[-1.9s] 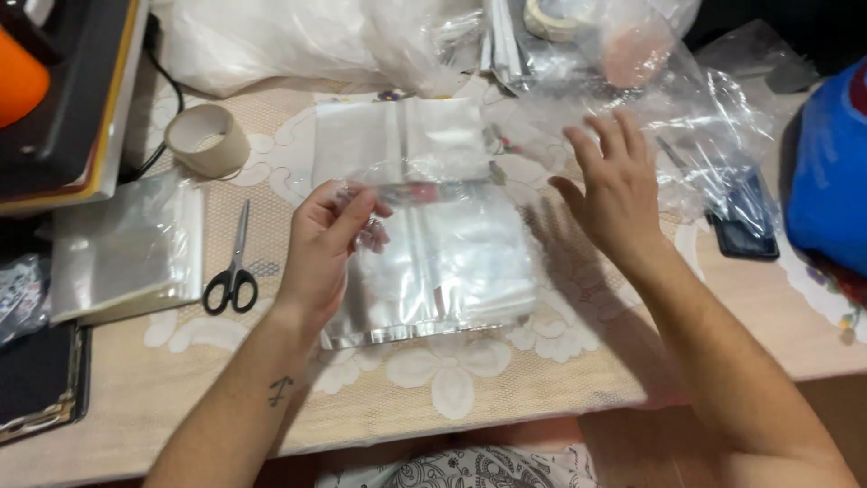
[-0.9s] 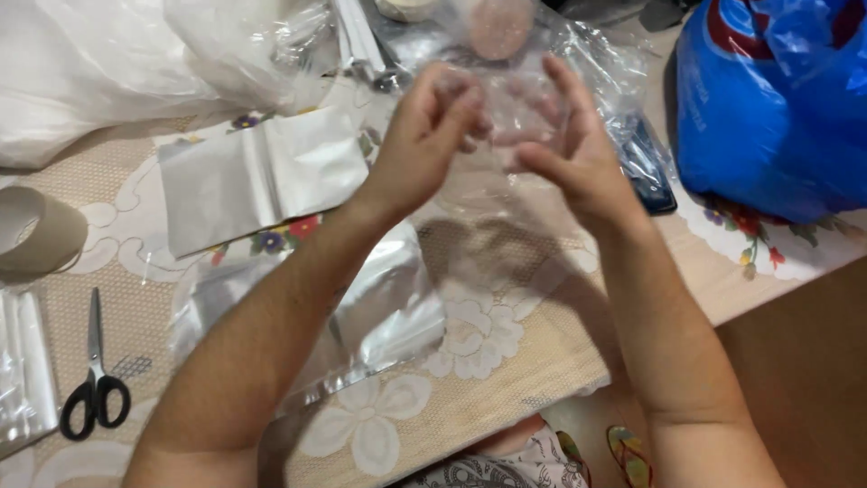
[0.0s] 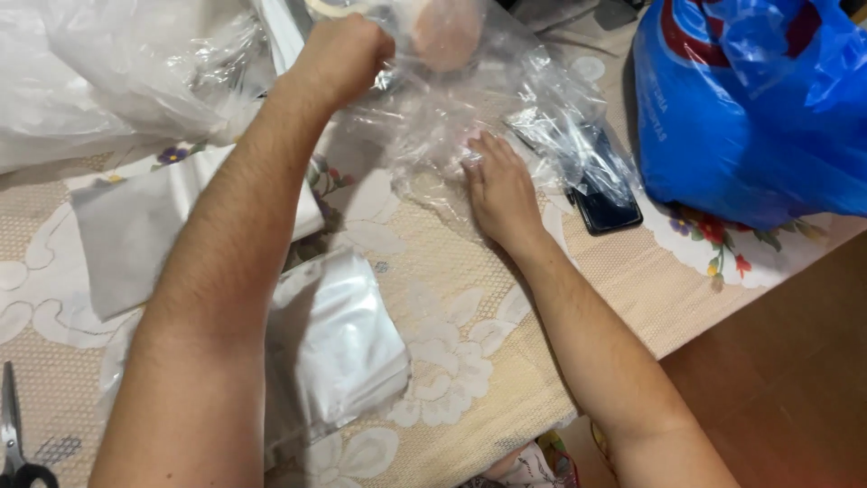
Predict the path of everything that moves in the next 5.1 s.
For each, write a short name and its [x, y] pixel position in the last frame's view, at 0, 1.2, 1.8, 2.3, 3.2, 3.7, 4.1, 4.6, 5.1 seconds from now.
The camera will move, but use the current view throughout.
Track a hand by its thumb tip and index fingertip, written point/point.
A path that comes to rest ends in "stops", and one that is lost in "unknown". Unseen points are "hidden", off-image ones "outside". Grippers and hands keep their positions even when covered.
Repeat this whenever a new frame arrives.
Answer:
stack of small clear plastic bags: [183, 224] [183, 224] [183, 224] [183, 224] [197, 213] [201, 215] [198, 217] [197, 208] [165, 224]
single clear plastic wrapper bag: [431, 142] [315, 311] [459, 293] [519, 255] stops
left hand: [355, 73]/[369, 76] [144, 375]/[194, 306] [317, 378]/[303, 346] [194, 271]/[158, 223] [234, 126]/[219, 142] [258, 116]/[241, 132] [236, 114]/[240, 146] [204, 100]/[226, 147] [74, 177]/[68, 194]
right hand: [467, 163]/[470, 140] [385, 263]/[379, 257] [512, 282]/[509, 288] [423, 285]/[427, 242] [240, 260]/[219, 227] [297, 253]/[296, 175] [277, 234]/[308, 161] [263, 181]/[287, 181] [244, 174]/[261, 181]

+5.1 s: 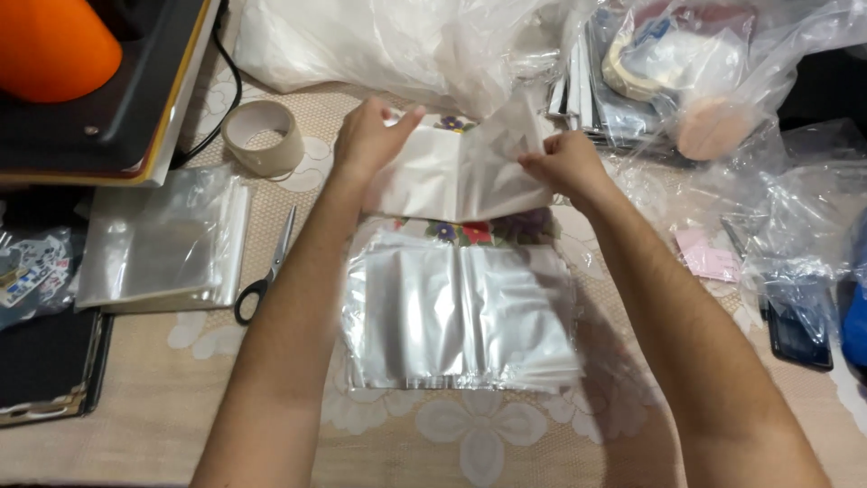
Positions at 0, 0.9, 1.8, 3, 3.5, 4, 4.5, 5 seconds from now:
stack of small clear plastic bags: [457, 169] [415, 162] [420, 164] [493, 138] [549, 225] [506, 260] [529, 258] [527, 266]
left hand: [426, 109]/[396, 117] [360, 141]/[370, 157] [362, 168]/[347, 138] [358, 166]/[355, 148] [464, 149]/[482, 158] [461, 197]/[472, 194] [484, 221]/[482, 231] [514, 249]/[505, 240]
right hand: [523, 162]/[535, 172] [399, 141]/[402, 143] [468, 156]/[488, 156] [506, 163]/[511, 159] [559, 258]/[554, 249] [543, 262]/[523, 257] [556, 262]/[546, 255] [547, 261]/[532, 260]

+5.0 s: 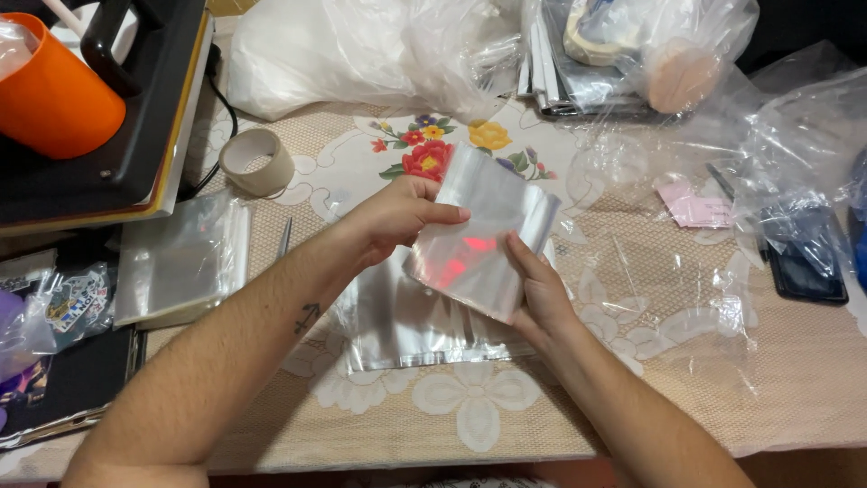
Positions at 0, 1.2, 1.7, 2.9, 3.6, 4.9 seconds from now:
stack of small clear plastic bags: [484, 233] [490, 224] [474, 263] [555, 317] outside [604, 165]
single clear plastic wrapper bag: [671, 298] [671, 298] [671, 298] [671, 298] [659, 295] [431, 173]
left hand: [467, 218]/[463, 213] [451, 260]/[449, 227] [439, 273]/[431, 244] [504, 265]/[520, 272] [678, 342]/[668, 352] [436, 236]/[469, 198]
right hand: [503, 226]/[497, 229] [517, 227]/[496, 222] [579, 230]/[515, 221] [589, 330]/[569, 332] outside [612, 194]/[609, 209]

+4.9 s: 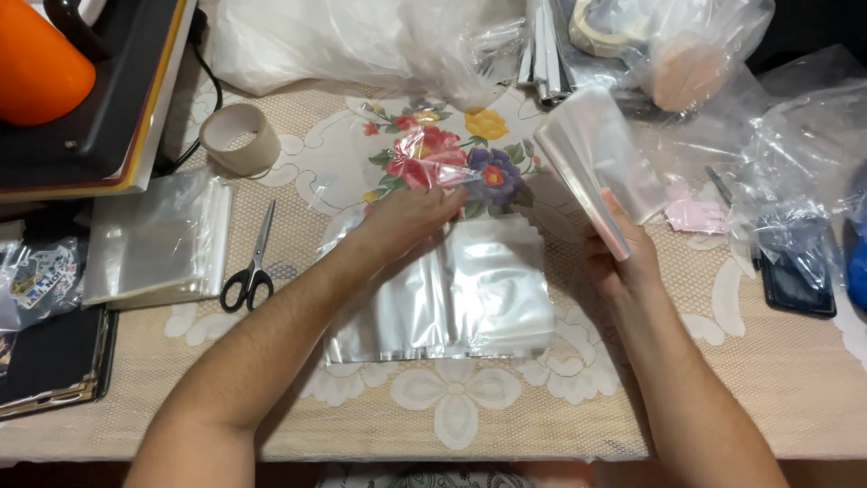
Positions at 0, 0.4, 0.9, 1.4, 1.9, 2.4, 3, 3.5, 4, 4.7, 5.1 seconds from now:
stack of small clear plastic bags: [599, 165] [583, 175] [588, 171] [577, 175] [574, 176] [569, 181] [583, 174] [695, 160] [653, 176] [638, 177] [624, 172]
single clear plastic wrapper bag: [420, 163] [433, 171] [437, 166] [435, 166] [432, 163] [417, 138] [428, 167] [442, 179] [451, 178] [437, 152] [438, 151]
left hand: [423, 228]/[459, 191] [419, 153]/[426, 153] [400, 136]/[397, 127] [390, 124]/[378, 111] [385, 139]/[370, 120] [356, 64]/[356, 51] [399, 197]/[427, 187] [436, 209]/[446, 193] [444, 153]/[456, 135] [361, 87]/[387, 81] [491, 205]/[480, 187]
right hand: [605, 196]/[601, 212] [595, 195]/[591, 208] [597, 199]/[595, 214] [581, 200]/[579, 205] [579, 201]/[577, 198] [581, 209]/[576, 196] [588, 202]/[583, 200] [680, 204]/[649, 193] [665, 224]/[620, 202] [644, 216]/[619, 209] [629, 210]/[614, 211]

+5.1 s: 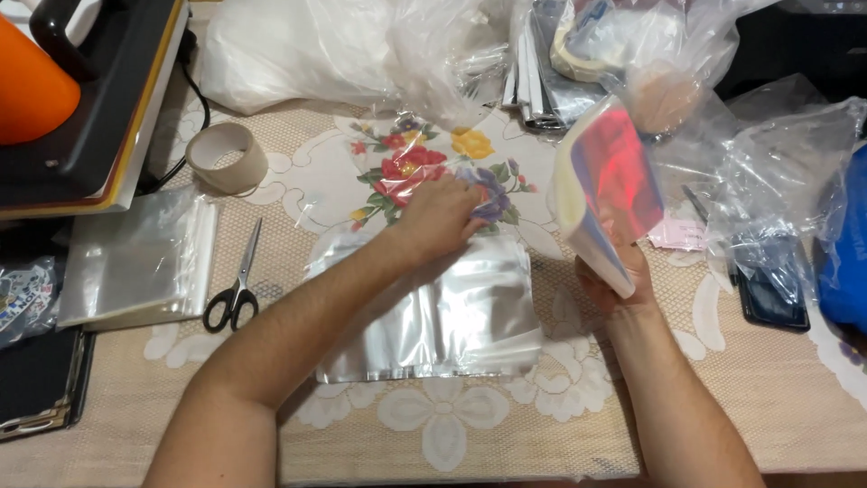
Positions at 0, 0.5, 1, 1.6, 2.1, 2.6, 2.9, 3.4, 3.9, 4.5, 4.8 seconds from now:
stack of small clear plastic bags: [607, 190] [599, 190] [599, 188] [592, 188] [590, 189] [580, 192] [577, 191] [565, 197] [548, 203] [564, 193] [557, 195]
left hand: [479, 221]/[469, 204] [463, 200]/[475, 189] [438, 185]/[436, 181] [417, 197]/[426, 195] [416, 204]/[421, 200] [437, 241]/[442, 222] [431, 251]/[438, 246] [448, 244]/[445, 239] [439, 240]/[450, 230] [439, 245]/[447, 237] [445, 255]/[448, 250]
right hand: [613, 226]/[599, 227] [600, 223]/[595, 232] [595, 222]/[595, 238] [589, 223]/[589, 233] [586, 223]/[583, 228] [580, 225]/[577, 226] [577, 225]/[574, 222] [572, 227]/[569, 220] [566, 228]/[567, 223] [575, 223]/[579, 208] [565, 222]/[578, 207]

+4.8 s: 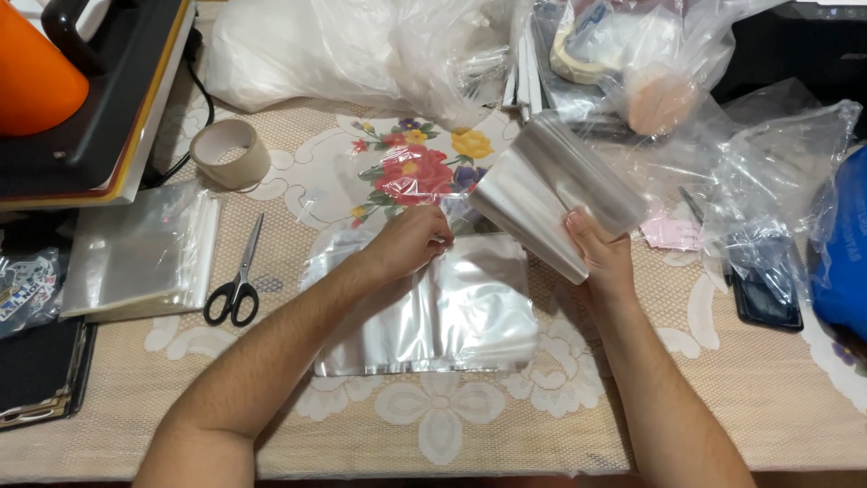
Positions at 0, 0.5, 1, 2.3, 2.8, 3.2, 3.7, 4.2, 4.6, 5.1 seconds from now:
stack of small clear plastic bags: [557, 192] [543, 201] [530, 212] [567, 194] [522, 219] [534, 222] [504, 221] [506, 213] [503, 214] [505, 173]
single clear plastic wrapper bag: [425, 179] [424, 177] [425, 173] [444, 171] [449, 176] [459, 183] [478, 199] [494, 206] [503, 214] [505, 173]
left hand: [446, 251]/[449, 246] [449, 251]/[454, 230] [459, 222]/[476, 176] [478, 207]/[504, 153] [459, 201]/[504, 146] [485, 225]/[538, 183] [506, 256]/[556, 207] [519, 274]/[556, 227] [545, 324]/[604, 281] [570, 255]/[610, 182]
right hand: [564, 219]/[577, 204] [552, 224]/[573, 206] [545, 231]/[557, 207] [579, 219]/[585, 213] [537, 245]/[548, 218] [554, 230]/[558, 213] [526, 246]/[528, 239] [528, 246]/[525, 242] [521, 227]/[529, 228] [483, 170]/[524, 165]

